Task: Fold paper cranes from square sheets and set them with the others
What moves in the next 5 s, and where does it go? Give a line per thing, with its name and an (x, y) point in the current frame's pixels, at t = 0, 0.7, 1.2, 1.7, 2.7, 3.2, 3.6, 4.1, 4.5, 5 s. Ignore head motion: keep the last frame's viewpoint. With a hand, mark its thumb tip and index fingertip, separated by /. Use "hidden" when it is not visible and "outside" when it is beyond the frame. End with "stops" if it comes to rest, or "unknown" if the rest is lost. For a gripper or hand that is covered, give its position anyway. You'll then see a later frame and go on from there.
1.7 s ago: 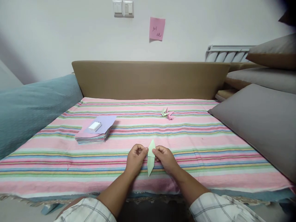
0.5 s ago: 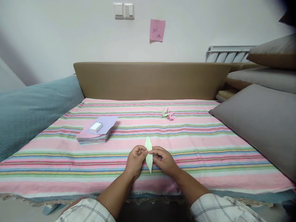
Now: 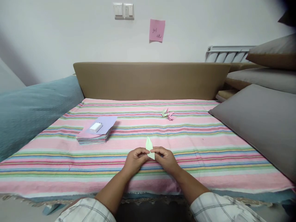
light green paper crane: (150, 149) (150, 148) (150, 147) (153, 150) (154, 157) (154, 157) (155, 154) (150, 150) (150, 152) (149, 149)
left hand: (150, 156)/(149, 153) (151, 152)/(148, 153) (151, 151)/(147, 151) (153, 155)/(151, 148) (158, 164)/(153, 155) (157, 163)/(146, 167) (159, 163)/(155, 168) (155, 157)/(153, 163) (150, 150)/(148, 155) (148, 148)/(148, 152)
right hand: (153, 154)/(150, 151) (152, 152)/(154, 154) (151, 151)/(154, 154) (153, 151)/(151, 150) (154, 149)/(160, 157) (153, 149)/(158, 157) (150, 156)/(153, 158) (153, 150)/(154, 156) (151, 152)/(153, 156) (153, 152)/(152, 152)

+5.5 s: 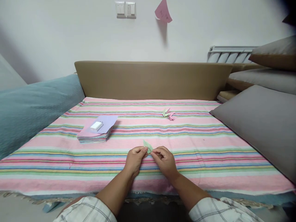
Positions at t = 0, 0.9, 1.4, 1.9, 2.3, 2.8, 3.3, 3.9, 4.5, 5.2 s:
light green paper crane: (148, 147) (152, 150) (152, 149) (151, 150) (151, 149) (151, 149) (150, 149) (149, 150) (150, 152) (152, 154)
left hand: (148, 148)/(148, 153) (153, 155)/(152, 154) (153, 153)/(151, 153) (153, 154)/(150, 155) (153, 153)/(148, 155) (152, 152)/(148, 152) (151, 153)/(148, 152) (152, 153)/(151, 154) (154, 155)/(152, 157) (155, 156)/(152, 160)

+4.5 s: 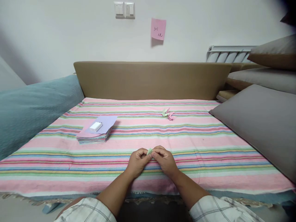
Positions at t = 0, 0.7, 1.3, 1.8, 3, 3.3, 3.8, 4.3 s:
light green paper crane: (149, 152) (151, 154) (152, 158) (155, 157) (152, 152) (151, 149) (152, 151) (152, 154)
left hand: (153, 155)/(151, 157) (155, 156)/(152, 160) (157, 161)/(150, 167) (158, 164)/(148, 166) (156, 160)/(146, 164) (151, 156)/(143, 164) (158, 175)/(160, 161) (158, 176)/(159, 164)
right hand: (152, 153)/(150, 155) (152, 153)/(152, 155) (151, 153)/(156, 157) (155, 149)/(158, 155) (152, 152)/(154, 156) (151, 153)/(152, 154) (152, 153)/(156, 152) (151, 151)/(157, 149)

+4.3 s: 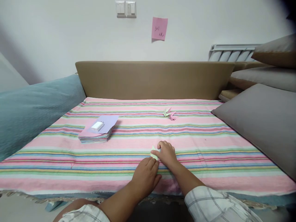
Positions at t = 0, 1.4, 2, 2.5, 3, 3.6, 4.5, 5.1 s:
light green paper crane: (154, 154) (153, 152) (154, 154) (151, 152) (148, 151) (150, 153) (152, 158) (150, 158)
left hand: (160, 176)/(161, 164) (160, 176)/(161, 160) (159, 176)/(161, 164) (152, 159)/(140, 142) (150, 153)/(147, 152) (151, 156)/(150, 156) (154, 161)/(150, 159) (155, 160)/(154, 157)
right hand: (153, 151)/(158, 149) (152, 153)/(158, 145) (156, 145)/(155, 147) (153, 148)/(154, 150) (152, 150)/(152, 149) (153, 151)/(149, 143) (156, 155)/(153, 152) (154, 155)/(154, 157)

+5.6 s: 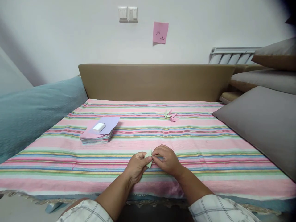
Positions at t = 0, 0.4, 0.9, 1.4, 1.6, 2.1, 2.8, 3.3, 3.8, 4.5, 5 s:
light green paper crane: (148, 158) (148, 157) (146, 157) (146, 156) (146, 156) (145, 156) (150, 156) (150, 154) (151, 149) (148, 151) (148, 151)
left hand: (152, 158)/(150, 158) (150, 155)/(148, 157) (150, 154)/(148, 154) (149, 154)/(148, 154) (149, 154)/(149, 153) (149, 153)/(148, 154) (151, 154)/(148, 156) (150, 153)/(148, 152) (149, 153)/(146, 152) (146, 151)/(149, 152) (148, 153)/(149, 157)
right hand: (153, 156)/(153, 158) (153, 156)/(152, 157) (151, 157)/(152, 157) (151, 155)/(152, 159) (151, 155)/(152, 160) (149, 158)/(149, 159) (153, 150)/(153, 154) (150, 152)/(152, 154) (151, 152)/(152, 151) stops

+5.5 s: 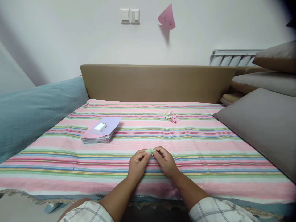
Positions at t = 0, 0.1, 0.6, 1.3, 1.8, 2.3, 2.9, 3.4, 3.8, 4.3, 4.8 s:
left hand: (151, 155)/(152, 156) (151, 154)/(151, 155) (152, 155)/(152, 155) (150, 153)/(150, 155) (150, 151)/(148, 153) (151, 153)/(152, 155) (153, 153)/(156, 155) (149, 150)/(153, 155) stops
right hand: (154, 152)/(153, 153) (154, 152)/(153, 153) (153, 153)/(153, 153) (155, 150)/(154, 154) (153, 153)/(152, 154) (155, 151)/(154, 156) (154, 150)/(154, 156) (158, 147)/(158, 154) stops

